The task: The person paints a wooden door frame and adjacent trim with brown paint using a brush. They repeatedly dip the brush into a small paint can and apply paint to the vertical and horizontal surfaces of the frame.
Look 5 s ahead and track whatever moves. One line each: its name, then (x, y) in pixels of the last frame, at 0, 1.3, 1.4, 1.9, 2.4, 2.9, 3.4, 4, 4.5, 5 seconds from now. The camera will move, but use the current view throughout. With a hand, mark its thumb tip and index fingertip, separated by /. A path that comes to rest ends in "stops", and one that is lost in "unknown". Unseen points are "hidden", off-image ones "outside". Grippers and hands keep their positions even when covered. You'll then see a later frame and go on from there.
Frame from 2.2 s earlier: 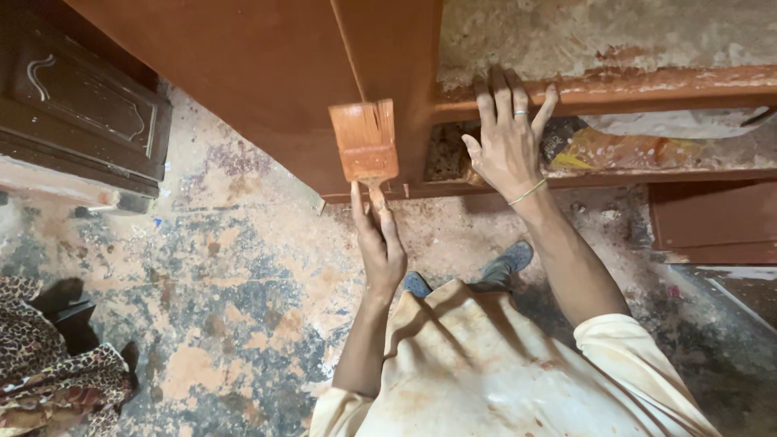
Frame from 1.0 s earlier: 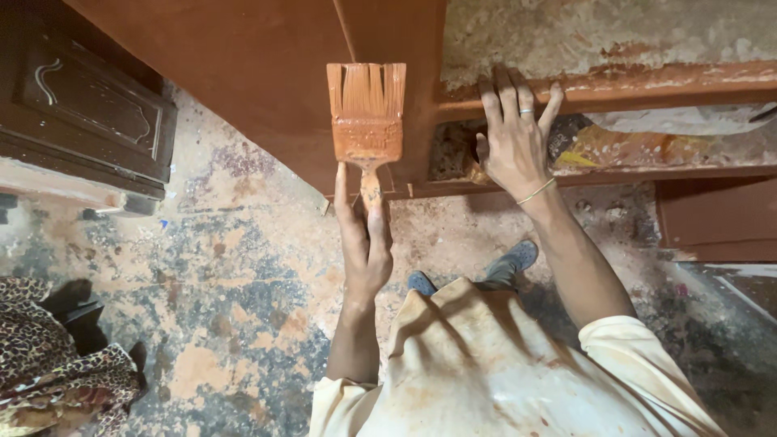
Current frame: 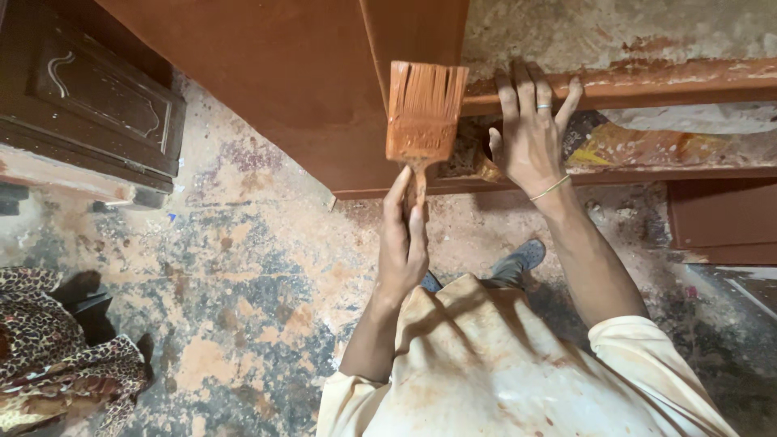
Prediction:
wide paintbrush coated in brown paint: (421, 137) (427, 191) (428, 211) (402, 137) (400, 98) (410, 197) (393, 72) (420, 209) (435, 64) (432, 197)
left hand: (415, 208)/(404, 173) (429, 224)/(422, 203) (431, 235)/(425, 221) (408, 223)/(384, 177) (393, 165)/(394, 122) (406, 231)/(404, 201) (393, 182)/(373, 130) (425, 236)/(418, 216) (420, 191)/(401, 131) (432, 236)/(426, 214)
right hand: (491, 132)/(507, 85) (495, 135)/(507, 79) (496, 136)/(508, 80) (494, 133)/(507, 81) (496, 135)/(509, 77) (491, 137)/(507, 87) (491, 131)/(507, 73) (496, 132)/(513, 82) (499, 125)/(519, 72) (495, 132)/(511, 77)

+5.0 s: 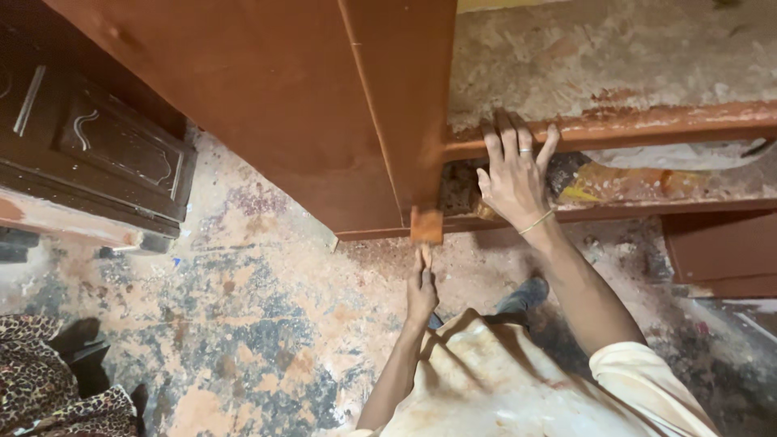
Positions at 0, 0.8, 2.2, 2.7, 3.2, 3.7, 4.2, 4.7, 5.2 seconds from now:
wide paintbrush coated in brown paint: (426, 235) (391, 142) (422, 224) (411, 193) (417, 194) (416, 214) (404, 144) (435, 226) (431, 195)
left hand: (428, 272)/(421, 251) (400, 221)/(382, 183) (426, 269)/(417, 243) (405, 255)/(398, 224) (425, 246)/(411, 220) (413, 256)/(408, 232) (411, 226)/(392, 187) (435, 260)/(426, 237) (430, 255)/(423, 216)

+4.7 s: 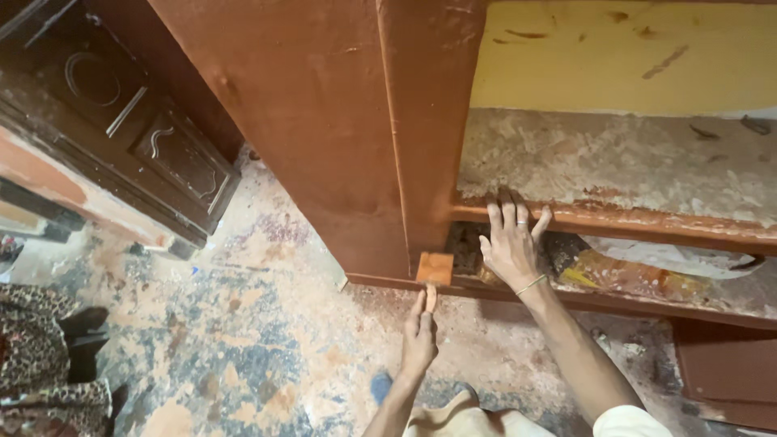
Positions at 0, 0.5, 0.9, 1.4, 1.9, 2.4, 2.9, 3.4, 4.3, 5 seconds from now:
wide paintbrush coated in brown paint: (433, 277) (430, 249) (426, 214) (433, 276) (398, 176) (417, 290) (408, 186) (426, 294) (427, 260) (406, 180)
left hand: (428, 308)/(423, 286) (420, 302)/(420, 266) (416, 272)/(417, 243) (428, 302)/(430, 289) (395, 246)/(386, 207) (416, 302)/(416, 292) (396, 263)/(393, 224) (421, 313)/(420, 297) (420, 296)/(420, 276) (394, 255)/(388, 217)

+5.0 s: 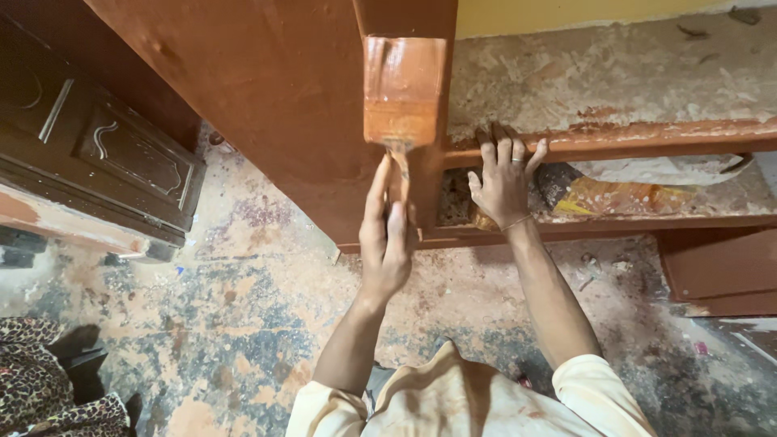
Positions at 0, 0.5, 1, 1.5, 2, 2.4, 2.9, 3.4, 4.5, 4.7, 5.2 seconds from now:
wide paintbrush coated in brown paint: (401, 123) (412, 230) (397, 130) (414, 230) (390, 113) (415, 240) (395, 130) (419, 233) (469, 199) (547, 185) (487, 192)
left hand: (398, 208)/(386, 168) (413, 253)/(407, 238) (395, 209)/(383, 172) (414, 260)/(406, 241) (392, 195)/(376, 153) (416, 265)/(409, 250) (385, 220)/(373, 174) (414, 267)/(408, 242) (441, 256)/(445, 241) (428, 210)/(414, 174) (438, 185)/(408, 142)
right hand: (471, 178)/(485, 141) (472, 177)/(487, 144) (476, 178)/(486, 135) (474, 176)/(488, 139) (474, 174)/(487, 135) (472, 176)/(488, 139) (476, 169)/(493, 132) (482, 173)/(500, 144) (472, 238)/(473, 212) (547, 215)/(549, 201) (480, 224)/(485, 209)

